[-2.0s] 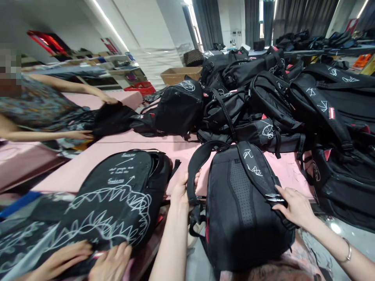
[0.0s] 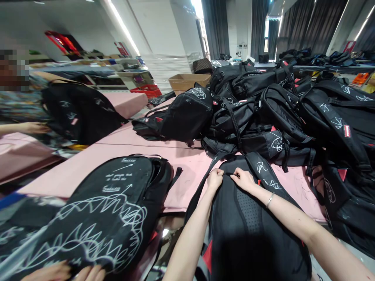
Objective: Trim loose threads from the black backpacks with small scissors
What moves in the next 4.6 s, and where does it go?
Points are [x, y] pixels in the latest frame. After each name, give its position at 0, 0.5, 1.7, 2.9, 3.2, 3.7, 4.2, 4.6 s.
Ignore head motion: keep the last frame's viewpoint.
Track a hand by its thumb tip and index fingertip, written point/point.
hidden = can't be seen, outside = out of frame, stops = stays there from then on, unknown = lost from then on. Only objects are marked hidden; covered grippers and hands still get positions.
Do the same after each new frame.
black backpack with white scribble print: [252, 222] [253, 224] [273, 235] [304, 236] [299, 236] [297, 238] stops
small thread scissors: [230, 175] [237, 176] hidden [318, 204] hidden hidden hidden hidden
right hand: [232, 176]/[235, 176] [239, 176]/[242, 179] [260, 165]/[260, 168] [317, 219]/[321, 214] [308, 216]/[316, 215] [309, 220]/[318, 222] [313, 216]/[324, 219] [308, 218]/[320, 222]

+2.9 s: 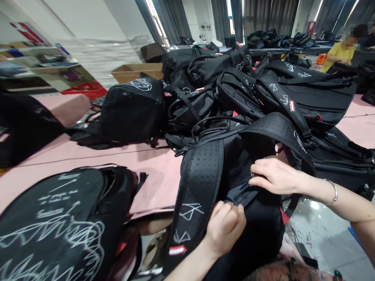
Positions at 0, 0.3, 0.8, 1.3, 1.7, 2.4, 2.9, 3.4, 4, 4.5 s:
black backpack with white scribble print: [240, 203] [239, 204] [238, 206] [238, 206] [237, 207] [235, 207] [229, 203] [233, 200] [230, 198] [229, 195]
left hand: [238, 209]/[243, 215] [240, 210]/[244, 214] [244, 215]/[250, 216] [243, 217]/[249, 215] [245, 216]/[250, 213] [239, 211]/[241, 216] [228, 206]/[237, 198] [231, 194]/[231, 196] [224, 191]/[224, 193] [206, 185]/[211, 196]
right hand: [249, 186]/[257, 181] [247, 186]/[256, 183] [249, 189]/[259, 188] [250, 185]/[262, 185] [248, 187]/[259, 188] [245, 182]/[255, 188] [243, 183]/[251, 188] [244, 185]/[247, 183] [236, 191]/[243, 189] [236, 171]/[238, 172]

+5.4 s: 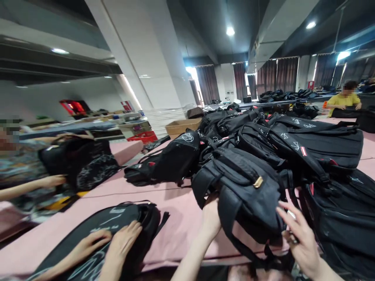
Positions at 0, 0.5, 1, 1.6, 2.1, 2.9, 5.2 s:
black backpack with white scribble print: [246, 195] [236, 196] [232, 197] [234, 200] [242, 206] [235, 203] [229, 184]
small thread scissors: [291, 237] [258, 217] [244, 229] [260, 230] [270, 177] [252, 161] [259, 230]
left hand: [222, 206]/[227, 205] [211, 209]/[219, 198] [205, 181]/[206, 183] [209, 186]/[212, 178] [235, 170]/[231, 171] [222, 166]/[222, 170] unknown
right hand: [289, 230]/[279, 211] [258, 207]/[256, 182] [253, 215]/[240, 196] [260, 220]/[244, 205] [261, 185]/[258, 163] [247, 172]/[250, 171] [262, 224]/[254, 225]

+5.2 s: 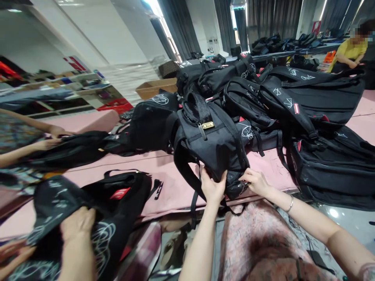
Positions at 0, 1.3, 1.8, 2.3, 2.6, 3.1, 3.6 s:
black backpack with white scribble print: [212, 147] [212, 151] [198, 165] [207, 154] [197, 159] [199, 154] [193, 162]
small thread scissors: [244, 184] [243, 212] [262, 191] [241, 217] [233, 221] [236, 220] [236, 224]
right hand: [247, 179]/[239, 181] [247, 211]/[238, 210] [262, 188]/[257, 183] [242, 210]/[235, 205] [237, 210]/[229, 213] [238, 213]/[232, 214] [239, 215]/[229, 217]

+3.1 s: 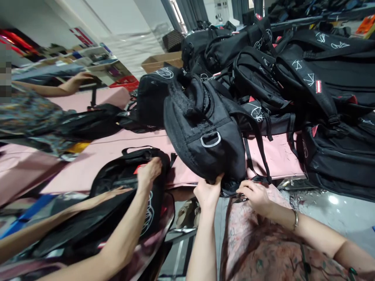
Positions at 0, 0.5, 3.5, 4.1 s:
black backpack with white scribble print: [205, 133] [199, 140] [213, 178] [219, 173]
small thread scissors: [240, 198] [240, 202] [274, 172] [264, 181]
left hand: [221, 174]/[214, 179] [218, 178]/[212, 180] [212, 210]/[223, 206] [229, 210]/[235, 210]
right hand: [242, 192]/[236, 193] [244, 195]/[234, 195] [267, 174]/[262, 174] [261, 183]/[258, 179]

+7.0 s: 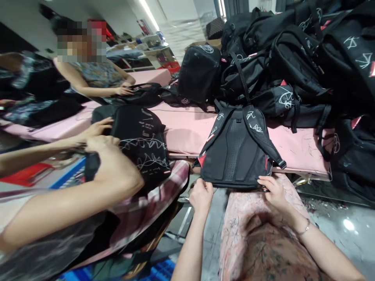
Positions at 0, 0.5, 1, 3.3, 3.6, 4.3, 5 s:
black backpack with white scribble print: [236, 151] [237, 151] [237, 150] [253, 173] [255, 175] [254, 177] [252, 181]
small thread scissors: [264, 188] [269, 189] [268, 189] hidden hidden hidden [287, 157]
left hand: [207, 182]/[206, 185] [225, 196]/[225, 186] [239, 187]/[235, 174] unknown
right hand: [270, 191]/[257, 181] [275, 193]/[262, 181] [275, 195]/[262, 181] [287, 121]/[285, 126] [289, 123]/[286, 128] unknown

